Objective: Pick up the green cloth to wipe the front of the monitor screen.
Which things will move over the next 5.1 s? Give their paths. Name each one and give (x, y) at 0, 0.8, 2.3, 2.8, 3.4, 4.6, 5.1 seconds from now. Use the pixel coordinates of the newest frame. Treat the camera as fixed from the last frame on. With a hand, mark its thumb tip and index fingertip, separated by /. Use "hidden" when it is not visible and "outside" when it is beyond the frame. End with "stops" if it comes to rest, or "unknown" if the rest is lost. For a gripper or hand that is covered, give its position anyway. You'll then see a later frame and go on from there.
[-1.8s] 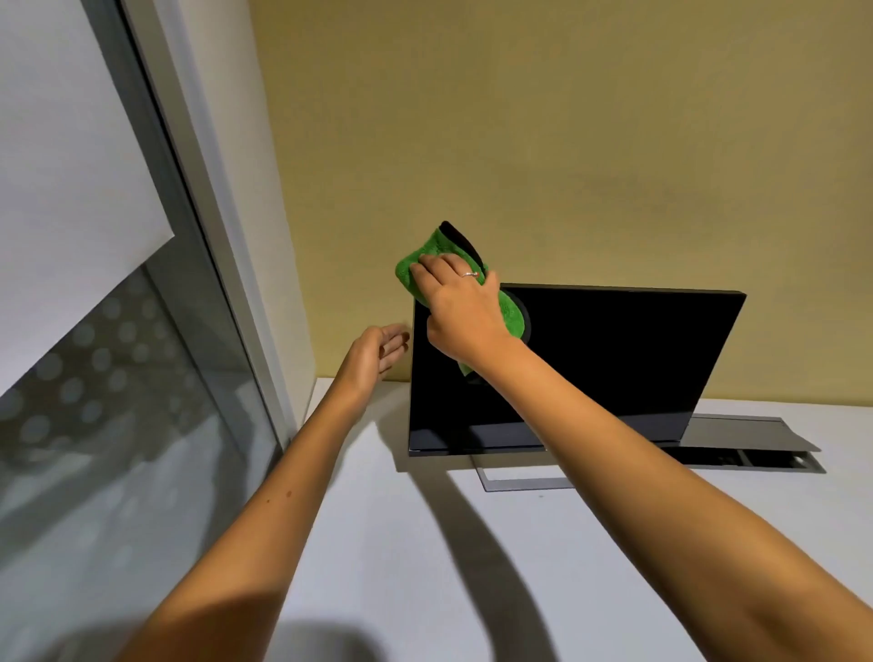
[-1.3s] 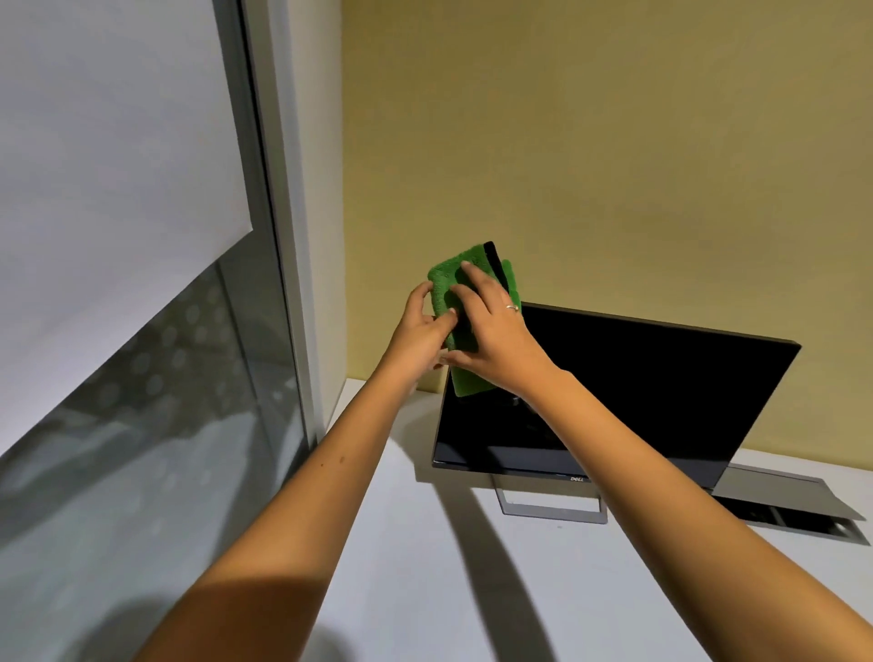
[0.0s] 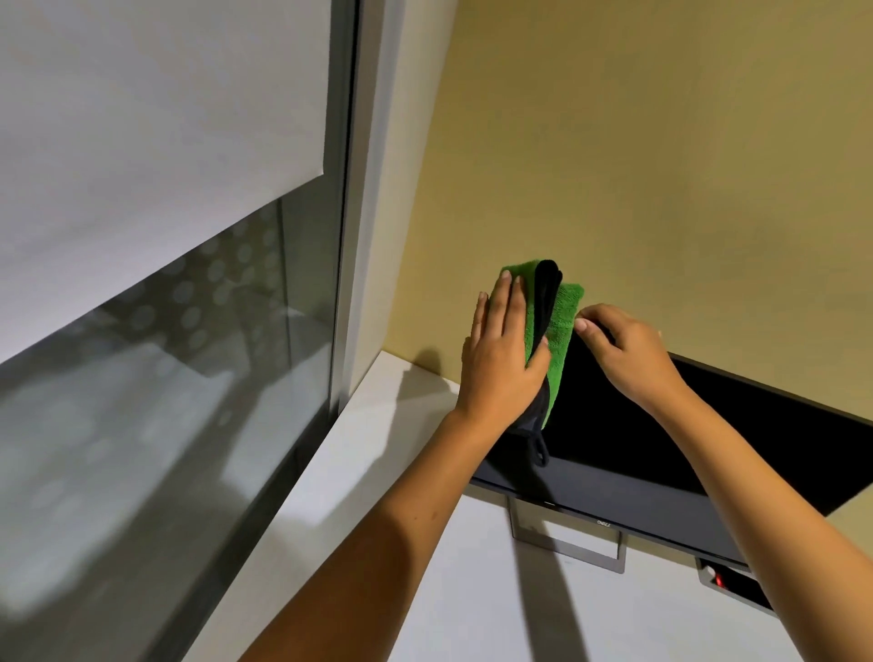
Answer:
green and dark gray cloth: (537, 341) (496, 403) (457, 484) (468, 458) (454, 512) (776, 555) outside
left hand: (547, 340)/(515, 281) (492, 416)/(479, 351) (449, 487)/(443, 434) (459, 461)/(452, 406) (448, 517)/(441, 454) (764, 571)/(824, 508) outside
right hand: (577, 319)/(571, 324) (542, 348)/(567, 296) (552, 356)/(574, 308) (551, 359)/(570, 310) (542, 378)/(573, 329) (828, 510)/(782, 517) outside

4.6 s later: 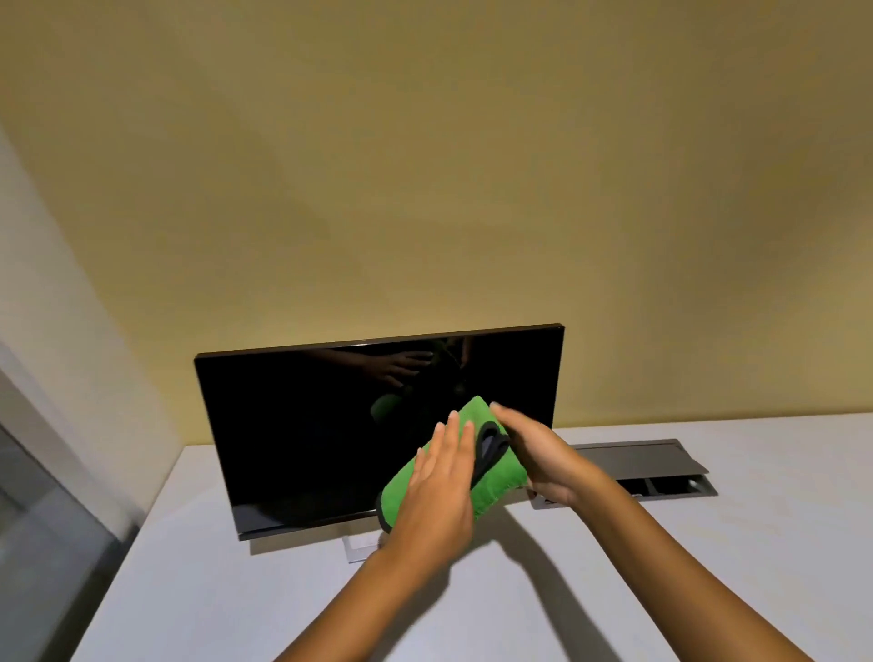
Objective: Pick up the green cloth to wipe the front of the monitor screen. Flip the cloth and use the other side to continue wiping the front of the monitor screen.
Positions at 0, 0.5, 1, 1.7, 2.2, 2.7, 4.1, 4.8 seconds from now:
green and dark gray cloth: (457, 468) (602, 445) (592, 340) (578, 348) (585, 358) (559, 436) (419, 635) outside
left hand: (455, 486)/(468, 414) (575, 399)/(557, 356) (563, 359)/(547, 320) (556, 366)/(544, 325) (552, 368)/(543, 327) (559, 367)/(547, 326) (385, 543)/(390, 490) (264, 641)/(276, 648)
right hand: (481, 412)/(462, 435) (613, 411)/(611, 406) (564, 362)/(583, 345) (544, 364)/(575, 337) (562, 369)/(580, 346) (526, 463)/(556, 429) (439, 580)/(453, 582) (374, 638)/(379, 648)

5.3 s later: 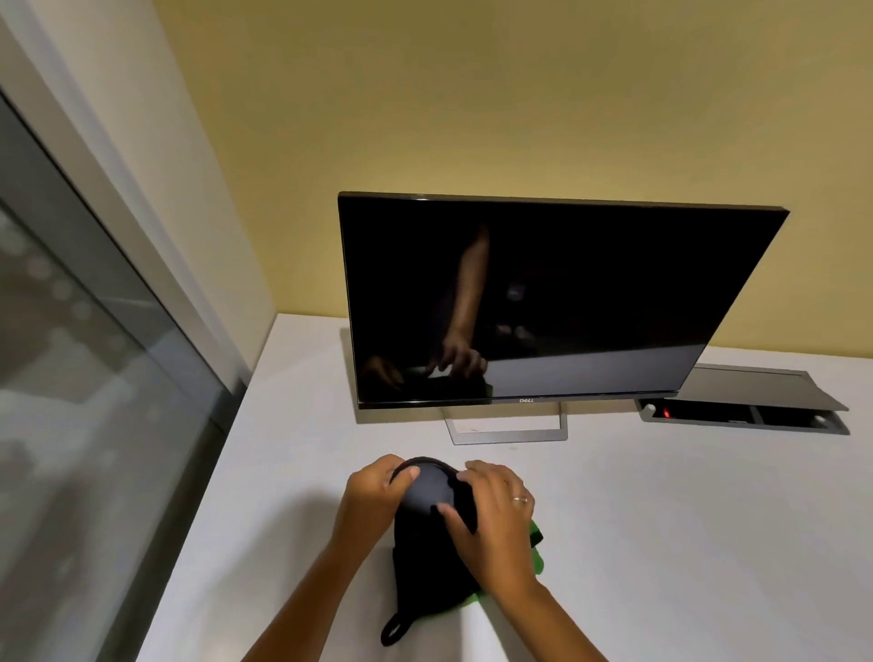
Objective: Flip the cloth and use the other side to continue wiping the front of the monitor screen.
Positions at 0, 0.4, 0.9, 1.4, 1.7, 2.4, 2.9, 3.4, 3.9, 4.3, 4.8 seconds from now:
green and dark gray cloth: (453, 538) (432, 495) (398, 458) (394, 462) (392, 460) (393, 460) (411, 461) (394, 460) (436, 465) (448, 470) (456, 463)
left hand: (414, 469)/(413, 480) (387, 452)/(380, 467) (335, 237)/(324, 193) (422, 207)/(415, 191) (425, 209)/(417, 185) (421, 222)/(411, 197) (424, 220)/(413, 197) (424, 223)/(413, 198) (423, 225)/(410, 199) (426, 225)/(413, 196) (519, 226)/(495, 194)
right hand: (450, 493)/(455, 482) (430, 443)/(422, 423) (397, 454)/(383, 405) (386, 471)/(378, 413) (374, 410)/(386, 404) (398, 448)/(390, 409) (418, 431)/(407, 404) (396, 463)/(389, 412) (457, 453)/(453, 412) (480, 438)/(469, 408) (467, 439)/(462, 399)

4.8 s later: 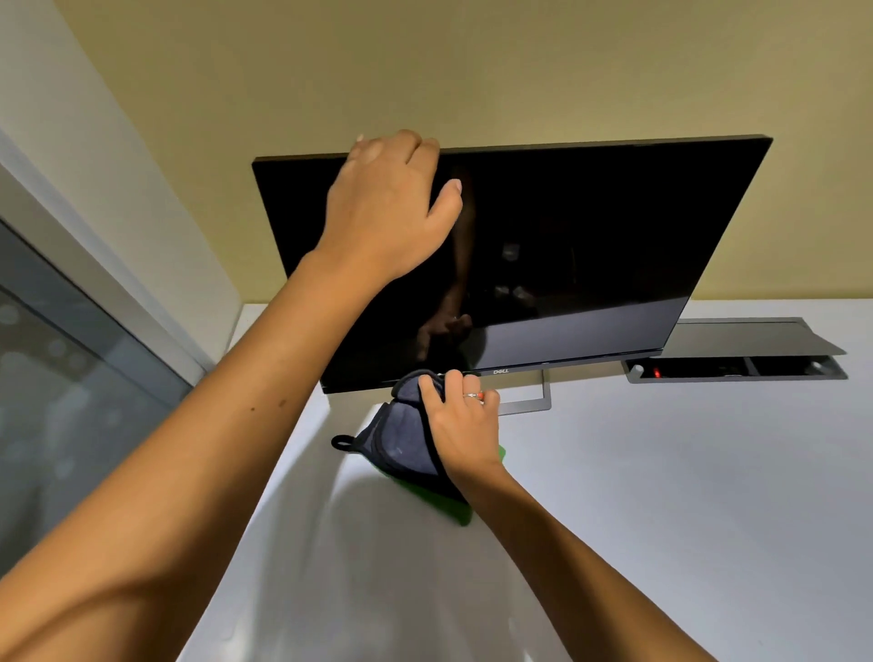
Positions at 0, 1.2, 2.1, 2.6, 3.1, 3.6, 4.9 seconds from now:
green and dark gray cloth: (428, 442) (493, 419) (556, 420) (571, 413) (618, 409) (583, 405) (573, 406)
left hand: (454, 176)/(429, 144) (548, 179)/(518, 138) (612, 177)/(575, 138) (669, 173)/(632, 135) (674, 172)/(638, 134) (679, 176)/(643, 137) (683, 179)/(644, 138)
right hand: (439, 417)/(431, 376) (513, 385)/(495, 365) (576, 376)/(555, 361) (604, 361)/(594, 356) (637, 374)/(612, 360) (586, 365)/(569, 359) (585, 359)/(568, 356)

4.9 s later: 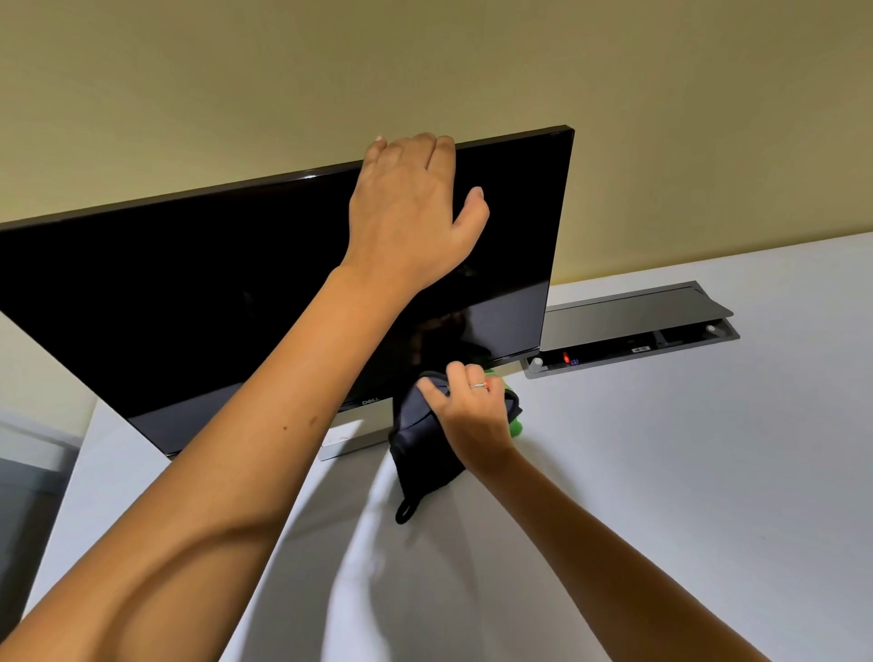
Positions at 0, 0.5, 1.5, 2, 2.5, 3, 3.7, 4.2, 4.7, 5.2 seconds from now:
green and dark gray cloth: (445, 427) (482, 426) (514, 419) (513, 413) (518, 412) (536, 407) (515, 405) (533, 410) (517, 405) (516, 403)
left hand: (471, 186)/(436, 142) (470, 185)/(435, 140) (470, 186)/(434, 139) (469, 186)/(433, 139) (487, 187)/(450, 132) (499, 188)/(463, 136) stops
right hand: (452, 375)/(436, 375) (486, 387)/(461, 377) (528, 386)/(516, 366) (531, 407)/(524, 355) (538, 410)/(523, 364) (564, 380)/(555, 341) (524, 360)/(507, 349) (555, 366)/(530, 352) (526, 360)/(504, 350) (524, 363)/(503, 354)

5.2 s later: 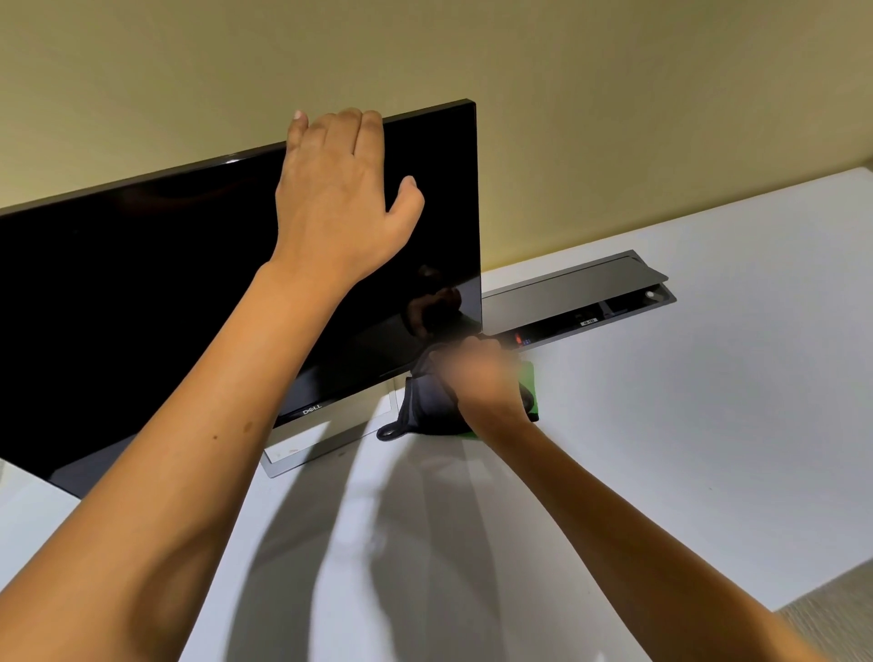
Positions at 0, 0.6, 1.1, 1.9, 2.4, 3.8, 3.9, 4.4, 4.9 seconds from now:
green and dark gray cloth: (464, 392) (462, 398) (478, 387) (472, 387) (498, 382) (450, 398) (448, 400) (448, 401) (440, 412)
left hand: (402, 174)/(362, 119) (406, 179)/(365, 118) (391, 187)/(359, 95) (397, 187)/(357, 106) (401, 189)/(361, 110) (402, 187)/(364, 110) (390, 185)/(358, 109) (248, 203)/(200, 131) (248, 210)/(204, 139)
right hand: (467, 351)/(445, 343) (462, 359)/(439, 355) (494, 368)/(475, 329) (500, 348)/(469, 333) (506, 365)/(489, 316) (449, 379)/(424, 365) (443, 381)/(416, 367) (446, 397)/(424, 371) (421, 400)/(410, 383)

